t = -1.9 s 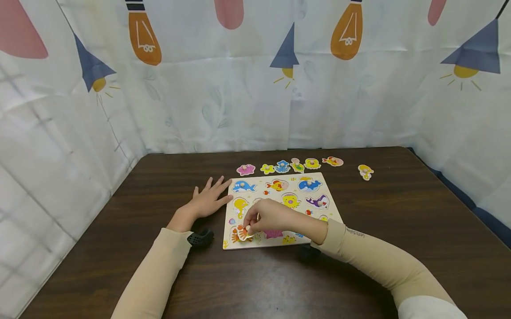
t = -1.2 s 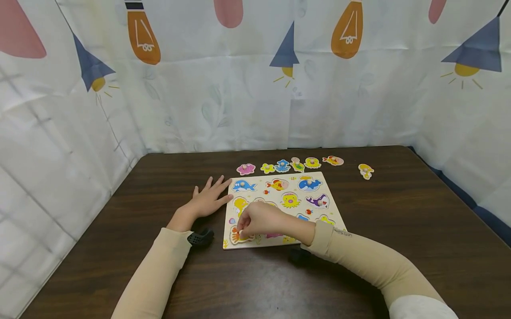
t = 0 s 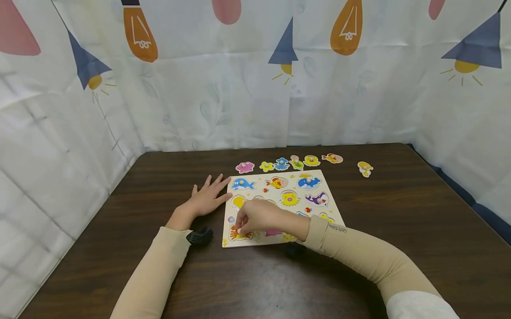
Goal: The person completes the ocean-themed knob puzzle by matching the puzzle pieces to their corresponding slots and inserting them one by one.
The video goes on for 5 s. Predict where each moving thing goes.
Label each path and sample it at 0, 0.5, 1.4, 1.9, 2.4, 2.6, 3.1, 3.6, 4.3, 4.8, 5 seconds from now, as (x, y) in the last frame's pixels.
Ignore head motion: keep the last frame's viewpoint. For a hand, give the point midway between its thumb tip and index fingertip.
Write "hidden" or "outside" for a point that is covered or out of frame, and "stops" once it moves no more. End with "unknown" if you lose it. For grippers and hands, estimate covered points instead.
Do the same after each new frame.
right hand: (229, 236) (234, 229) (282, 188) (317, 168) (340, 157) (348, 152) (358, 156) (360, 165) (360, 168) stops

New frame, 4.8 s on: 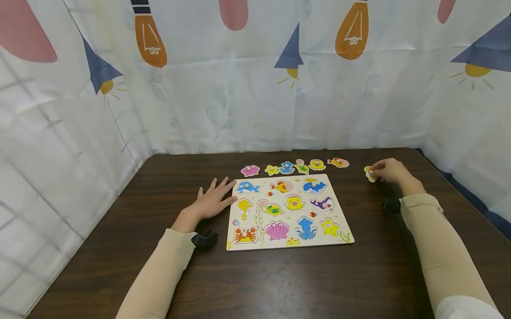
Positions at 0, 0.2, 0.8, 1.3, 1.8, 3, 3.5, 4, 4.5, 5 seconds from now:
yellow seahorse puzzle piece: (371, 173) (370, 173) (364, 170) (347, 172) (327, 175) (273, 191) (256, 200) (246, 208) stops
right hand: (367, 173) (366, 173) (360, 170) (340, 171) (320, 177) (265, 193) (247, 201) (237, 207) (234, 211) (233, 211)

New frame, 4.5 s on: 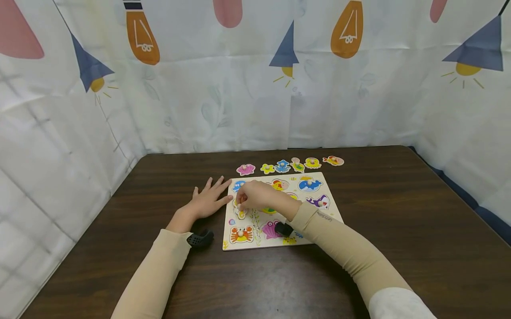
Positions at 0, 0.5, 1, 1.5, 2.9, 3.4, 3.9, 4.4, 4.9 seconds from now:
right hand: (230, 210) (229, 210) (229, 210) (233, 202) (311, 152) (320, 150) (327, 156) stops

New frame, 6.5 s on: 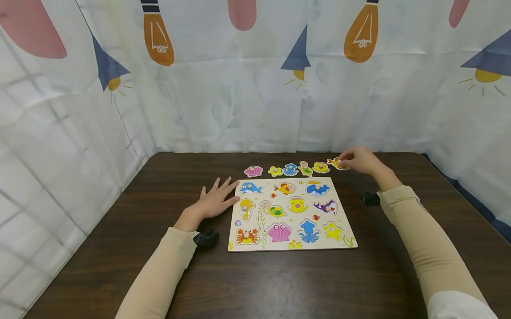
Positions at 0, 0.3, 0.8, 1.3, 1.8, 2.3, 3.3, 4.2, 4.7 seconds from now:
orange and yellow fish puzzle piece: (339, 164) (334, 166) (321, 170) (306, 178) (294, 183) (286, 188) stops
right hand: (333, 162) (326, 165) (314, 169) (298, 179) (287, 184) (279, 188) (277, 188) (284, 175) (303, 159)

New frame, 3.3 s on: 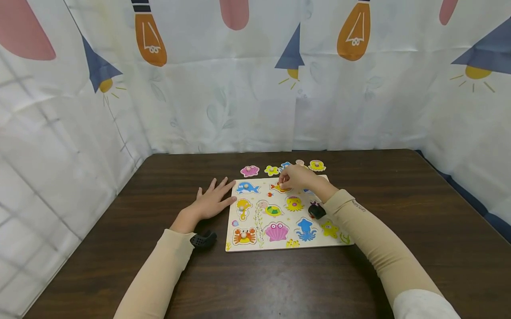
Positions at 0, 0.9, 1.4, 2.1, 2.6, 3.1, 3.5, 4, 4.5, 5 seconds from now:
right hand: (273, 188) (280, 174) (299, 158) (309, 163) (310, 164) (310, 164) (310, 165) (312, 162) (311, 161) (307, 167)

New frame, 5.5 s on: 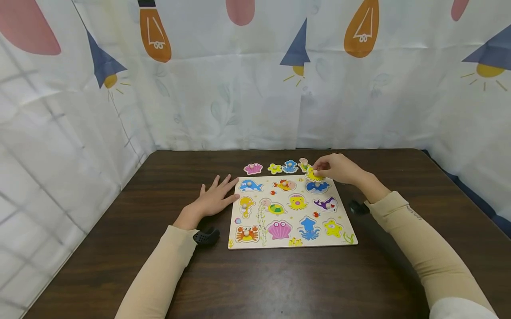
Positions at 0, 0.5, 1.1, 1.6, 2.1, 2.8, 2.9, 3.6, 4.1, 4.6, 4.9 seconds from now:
yellow octopus puzzle piece: (315, 174) (310, 183) (302, 198) (298, 202) stops
right hand: (308, 173) (302, 184) (295, 199) (291, 204) (289, 204) (289, 204) (289, 204) (289, 204) (288, 203) (297, 178) (301, 162)

